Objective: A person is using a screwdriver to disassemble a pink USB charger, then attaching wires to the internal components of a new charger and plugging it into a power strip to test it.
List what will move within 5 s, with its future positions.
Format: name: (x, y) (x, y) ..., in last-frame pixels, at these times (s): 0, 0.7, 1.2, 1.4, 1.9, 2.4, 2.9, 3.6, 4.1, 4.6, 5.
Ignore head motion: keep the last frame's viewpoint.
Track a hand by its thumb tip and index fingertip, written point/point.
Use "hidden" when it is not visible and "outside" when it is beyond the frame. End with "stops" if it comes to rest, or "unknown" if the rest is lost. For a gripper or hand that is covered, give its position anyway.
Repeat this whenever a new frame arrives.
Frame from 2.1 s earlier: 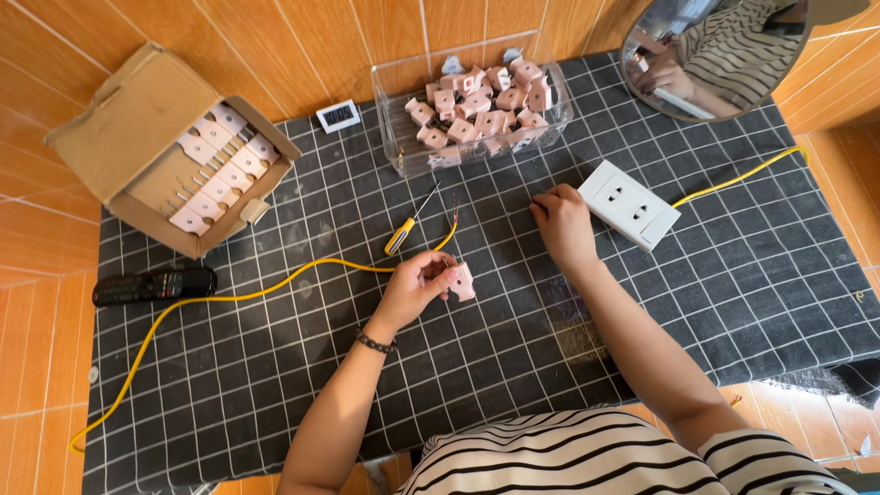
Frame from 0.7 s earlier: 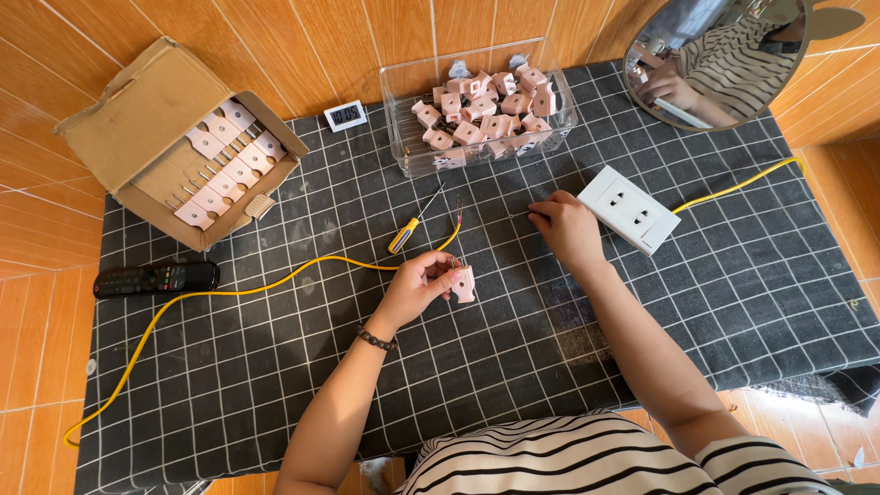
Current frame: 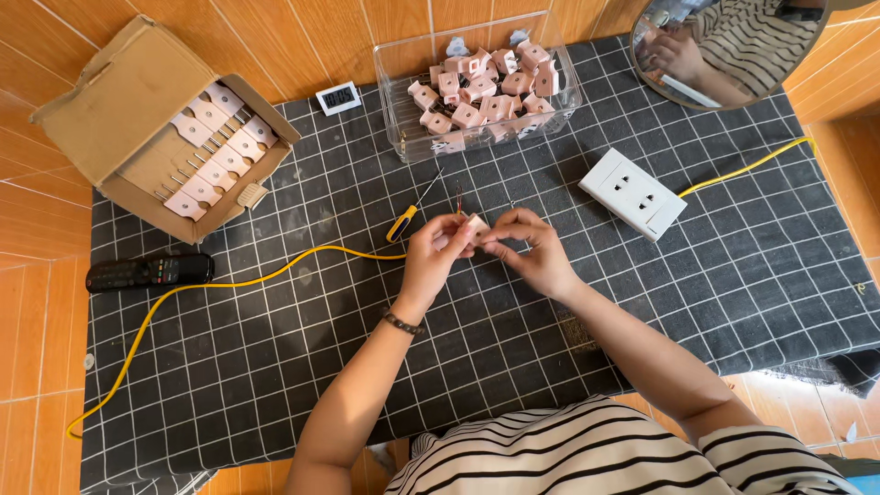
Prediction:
pink plug: (474, 230) (478, 234) (481, 236) (482, 236) (488, 246) (483, 247) (507, 203) (527, 188) stops
yellow-handled screwdriver: (407, 217) (407, 217) (407, 217) (407, 217) (407, 217) (407, 217) (407, 215) (447, 226) (458, 236) stops
left hand: (472, 228)/(468, 222) (476, 234)/(471, 223) (470, 230)/(470, 225) (471, 231)/(471, 225) (478, 240)/(478, 232) (475, 241)/(475, 234) (409, 223)/(408, 203) (453, 230)/(451, 217) (463, 238)/(462, 224) (462, 238)/(460, 233) (462, 235)/(462, 222)
right hand: (485, 248)/(483, 241) (482, 244)/(487, 216) (521, 202)/(518, 193) (515, 203)/(517, 198) (488, 238)/(480, 243) (493, 232)/(482, 243) (508, 219)/(506, 206) (526, 194)/(526, 190) (521, 200)/(524, 192) (515, 206)/(529, 192) (516, 206)/(534, 193)

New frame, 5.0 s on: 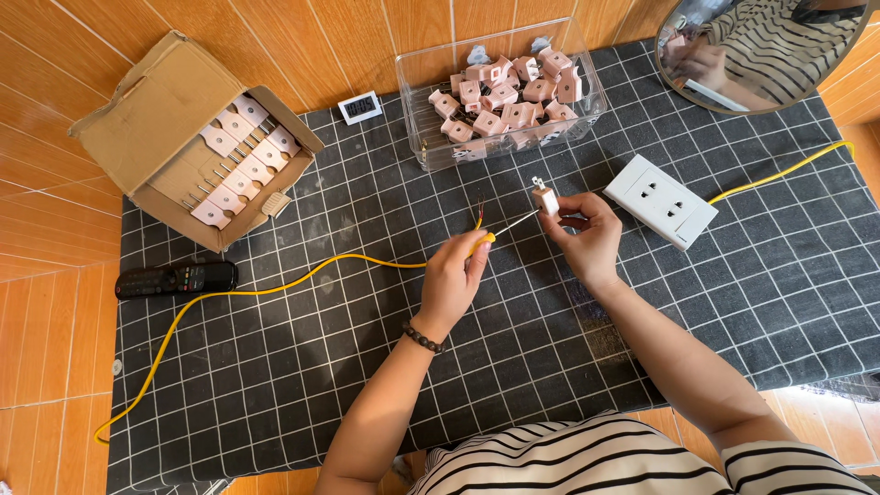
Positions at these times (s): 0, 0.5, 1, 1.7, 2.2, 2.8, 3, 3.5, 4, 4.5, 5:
right hand: (541, 214)/(558, 201) (538, 217)/(555, 204) (537, 217)/(552, 205) (535, 217)/(552, 204) (536, 217)/(554, 203) (537, 216)/(555, 203) (537, 216)/(555, 203) (538, 216)/(555, 203) (547, 201)/(556, 193) (553, 200)/(556, 194) (544, 208)/(551, 199)

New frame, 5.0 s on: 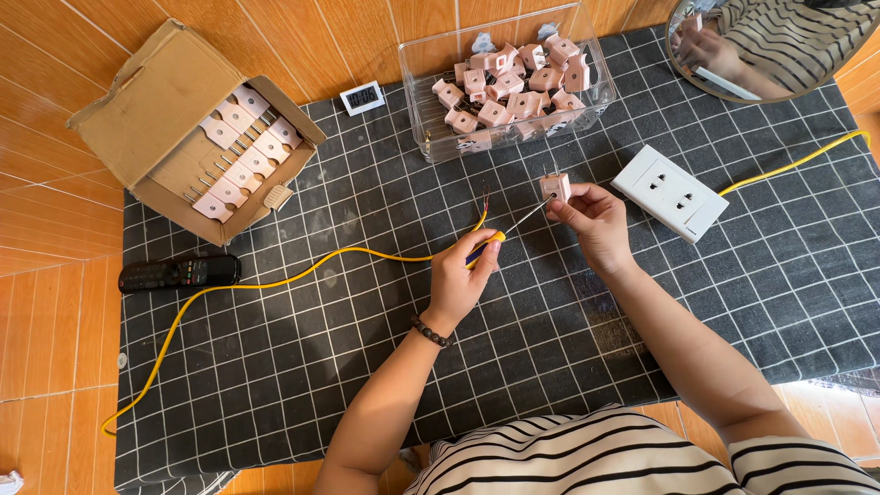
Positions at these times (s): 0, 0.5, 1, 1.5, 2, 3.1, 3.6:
pink plug: (555, 188) (559, 194) (549, 208) (588, 178) (497, 235) (206, 149) (200, 155)
yellow-handled screwdriver: (491, 241) (491, 240) (491, 250) (503, 256) (492, 266) stops
left hand: (500, 244)/(499, 233) (500, 245)/(500, 226) (500, 253)/(510, 246) (512, 256)/(510, 248) (488, 251)/(481, 240) (194, 152)/(191, 155) (430, 106)/(441, 104)
right hand: (549, 201)/(556, 192) (549, 210)/(567, 196) (544, 221)/(558, 205) (580, 195)/(596, 175) (515, 256)/(509, 231) (515, 259)/(508, 248) (511, 262)/(503, 254)

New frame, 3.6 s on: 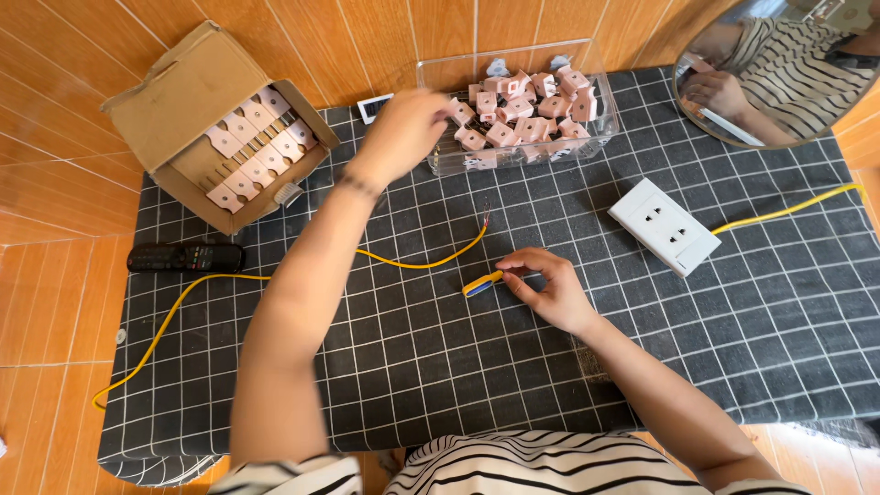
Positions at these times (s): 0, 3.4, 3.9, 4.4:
pink plug: (461, 113) (432, 254) (452, 264) (503, 230)
left hand: (441, 118)/(452, 118) (421, 255)/(435, 232) (439, 257)/(450, 261) (475, 269)/(472, 257)

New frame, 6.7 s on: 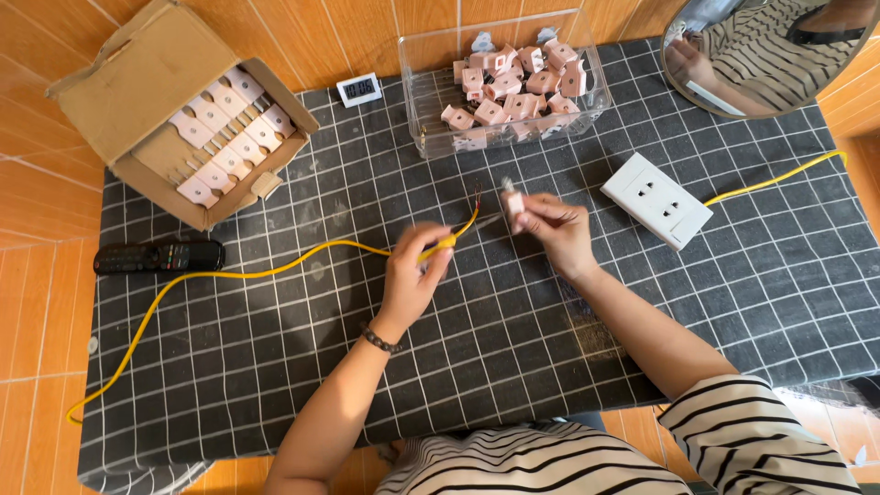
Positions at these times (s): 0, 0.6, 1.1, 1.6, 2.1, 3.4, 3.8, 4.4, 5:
yellow-handled screwdriver: (443, 245) (459, 229) (457, 238) (455, 235) (457, 234) (466, 256) stops
pink plug: (513, 208) (531, 204) (532, 215) (530, 218) (531, 217) (536, 208) stops
small white digital clock: (359, 89) (359, 89) (359, 89) (359, 89) (359, 89) (348, 84) (322, 88) stops
left hand: (444, 247)/(449, 234) (458, 227)/(467, 216) (458, 231)/(464, 226) (464, 239)/(463, 219) (460, 234)/(465, 225) (354, 106)/(353, 94) (333, 117)/(326, 99) (343, 124)/(325, 104) (474, 284)/(479, 262)
right hand: (510, 217)/(514, 196) (530, 209)/(535, 193) (535, 216)/(537, 201) (532, 221)/(532, 205) (530, 220)/(533, 203) (534, 212)/(541, 202) (530, 216)/(537, 205) (530, 214)/(535, 204) (532, 214)/(543, 188)

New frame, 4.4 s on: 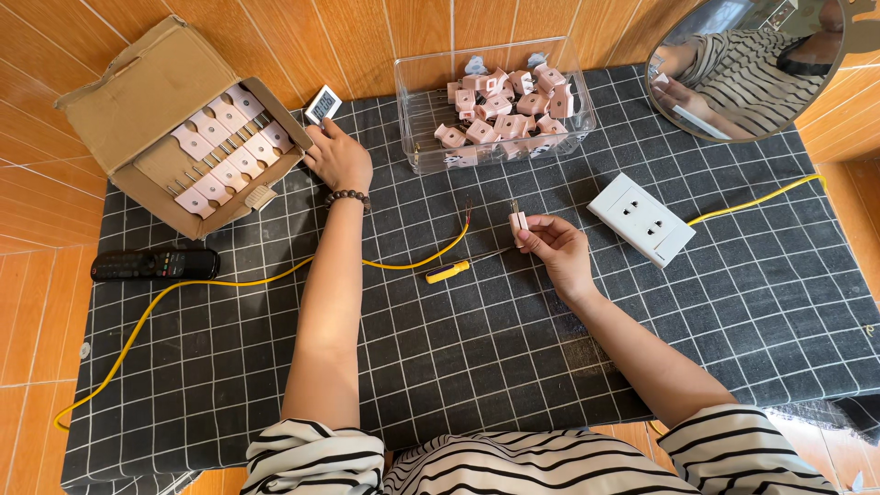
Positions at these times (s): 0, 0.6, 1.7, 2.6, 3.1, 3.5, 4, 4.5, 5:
yellow-handled screwdriver: (455, 269) (456, 267) (443, 254) stops
left hand: (340, 140)/(324, 120) (461, 298)/(466, 276) (449, 259)/(446, 246) (453, 262)/(455, 251) (446, 250)/(455, 249) (449, 250)/(457, 243) (452, 254)/(454, 234) (451, 249)/(457, 244) (445, 248)/(453, 248)

